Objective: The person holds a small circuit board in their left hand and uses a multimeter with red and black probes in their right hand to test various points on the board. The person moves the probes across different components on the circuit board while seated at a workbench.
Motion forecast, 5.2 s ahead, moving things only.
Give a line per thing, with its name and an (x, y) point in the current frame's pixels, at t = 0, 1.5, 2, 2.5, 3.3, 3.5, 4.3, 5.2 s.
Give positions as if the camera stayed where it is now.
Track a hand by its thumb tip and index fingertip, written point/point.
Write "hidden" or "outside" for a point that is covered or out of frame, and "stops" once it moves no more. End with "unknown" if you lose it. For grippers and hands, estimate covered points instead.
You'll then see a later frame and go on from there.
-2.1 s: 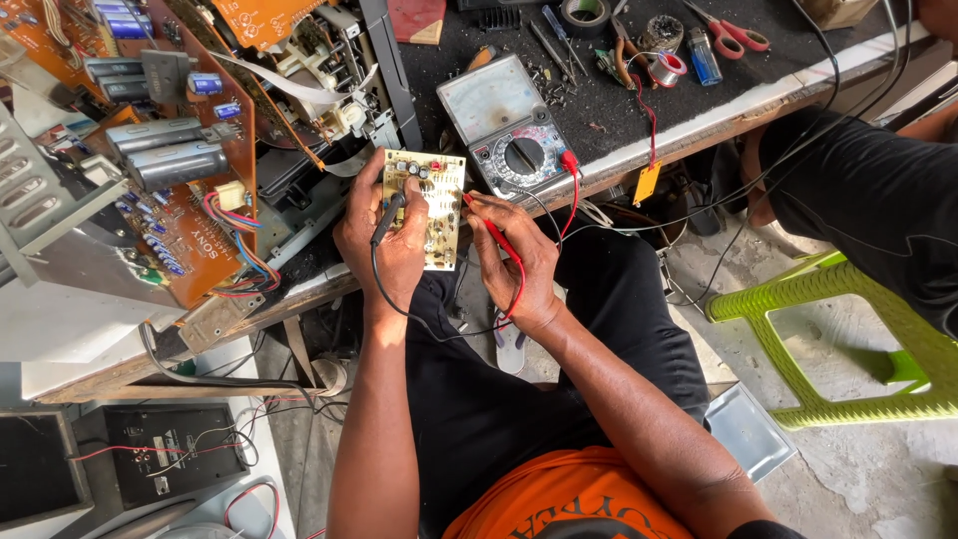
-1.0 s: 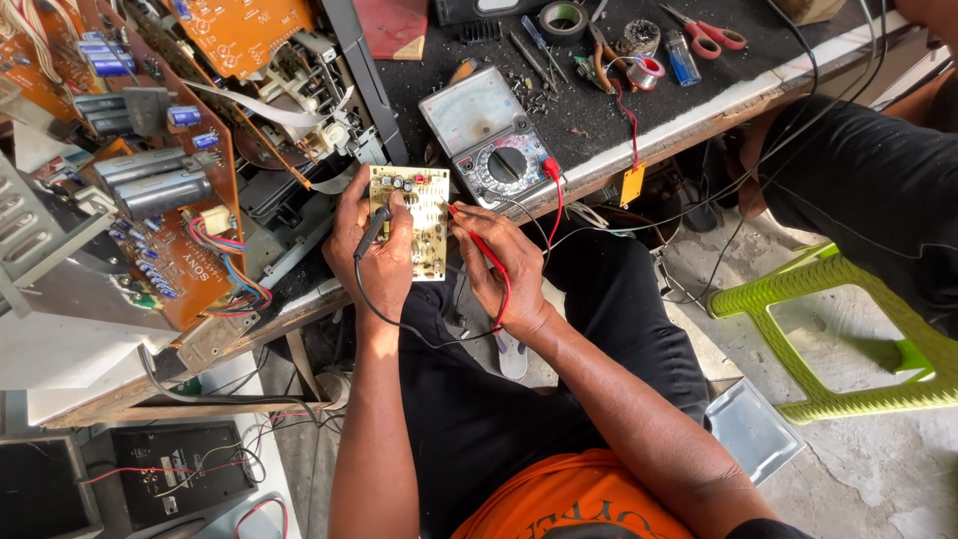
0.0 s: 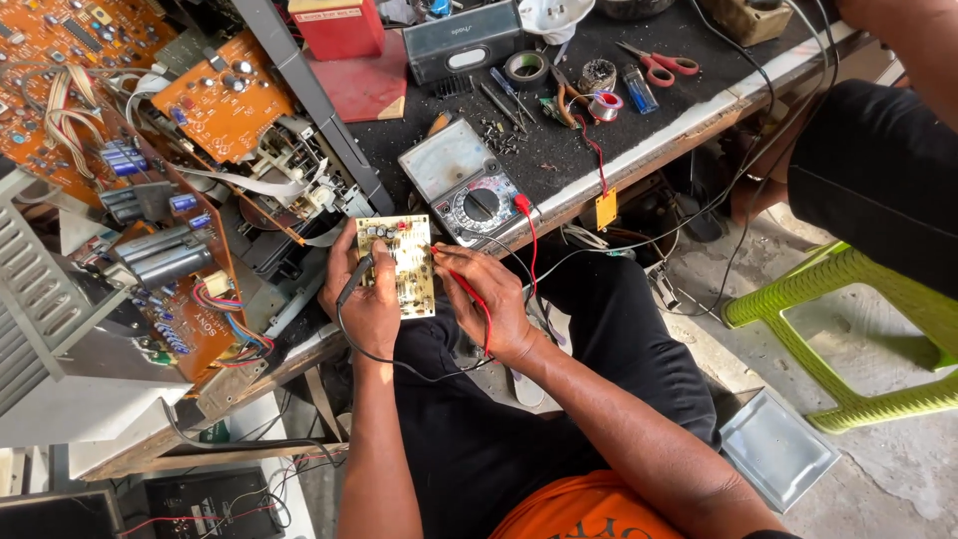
red multimeter probe: (463, 281) (454, 277) (456, 276) (455, 278) (456, 271) (453, 269) (456, 267) (438, 283)
right hand: (438, 273)/(433, 259) (433, 272)/(429, 260) (433, 267)/(428, 256) (433, 268)/(428, 258) (432, 265)/(428, 254) (429, 264)/(424, 253) (430, 263)/(426, 255) (415, 276)/(411, 264)

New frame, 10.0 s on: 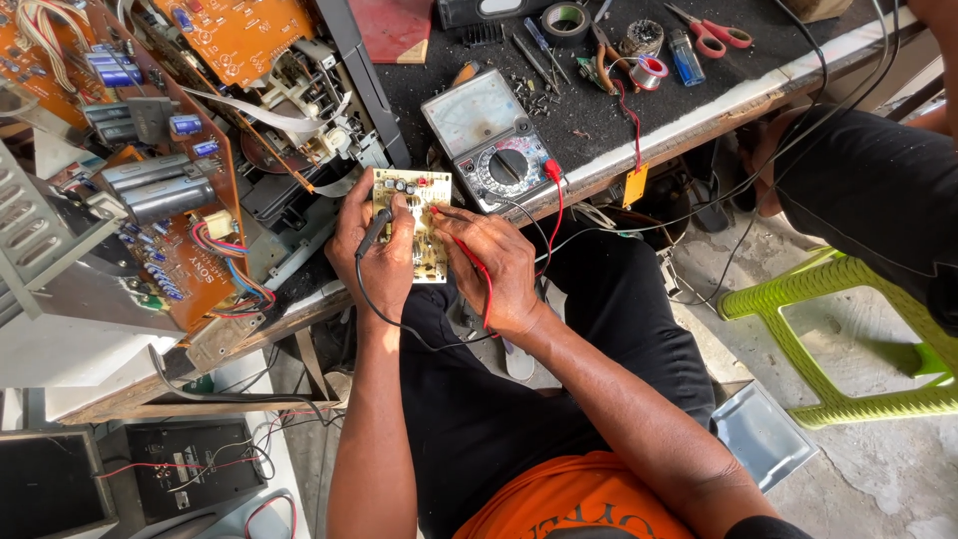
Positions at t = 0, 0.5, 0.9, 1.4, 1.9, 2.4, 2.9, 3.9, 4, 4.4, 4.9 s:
red multimeter probe: (461, 246) (462, 245) (463, 245) (463, 246) (462, 247) (462, 246) (482, 252) (481, 266) stops
right hand: (436, 230)/(426, 221) (439, 232)/(429, 221) (437, 233)/(427, 222) (438, 233)/(428, 222) (436, 234)/(428, 222) (436, 233)/(427, 222) (465, 271)/(460, 246) (479, 279)/(458, 262) stops

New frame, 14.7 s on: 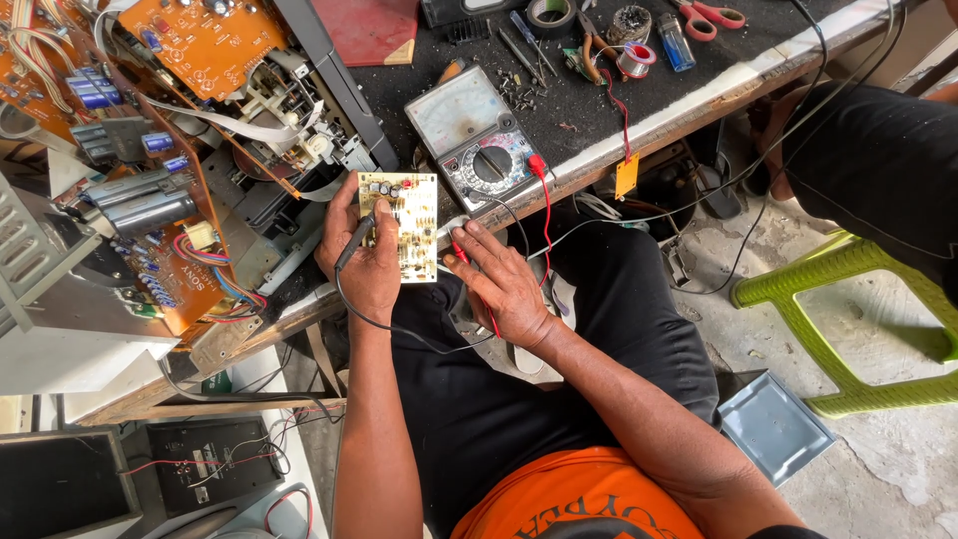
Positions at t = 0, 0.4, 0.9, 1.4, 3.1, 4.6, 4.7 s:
small cream circuit board: (398, 226) (400, 226) (399, 225) (374, 230) (390, 224) stops
red multimeter probe: (467, 264) (467, 263) (477, 258) hidden hidden (558, 251) (561, 248)
left hand: (381, 204)/(355, 174) (381, 204)/(356, 175) (384, 204)/(358, 176) (363, 214)/(330, 188) (378, 211)/(345, 180) (382, 204)/(348, 175) (382, 203)/(348, 175)
right hand: (470, 273)/(440, 259) (470, 273)/(441, 259) (471, 277)/(446, 252) (713, 381)/(722, 394) unknown

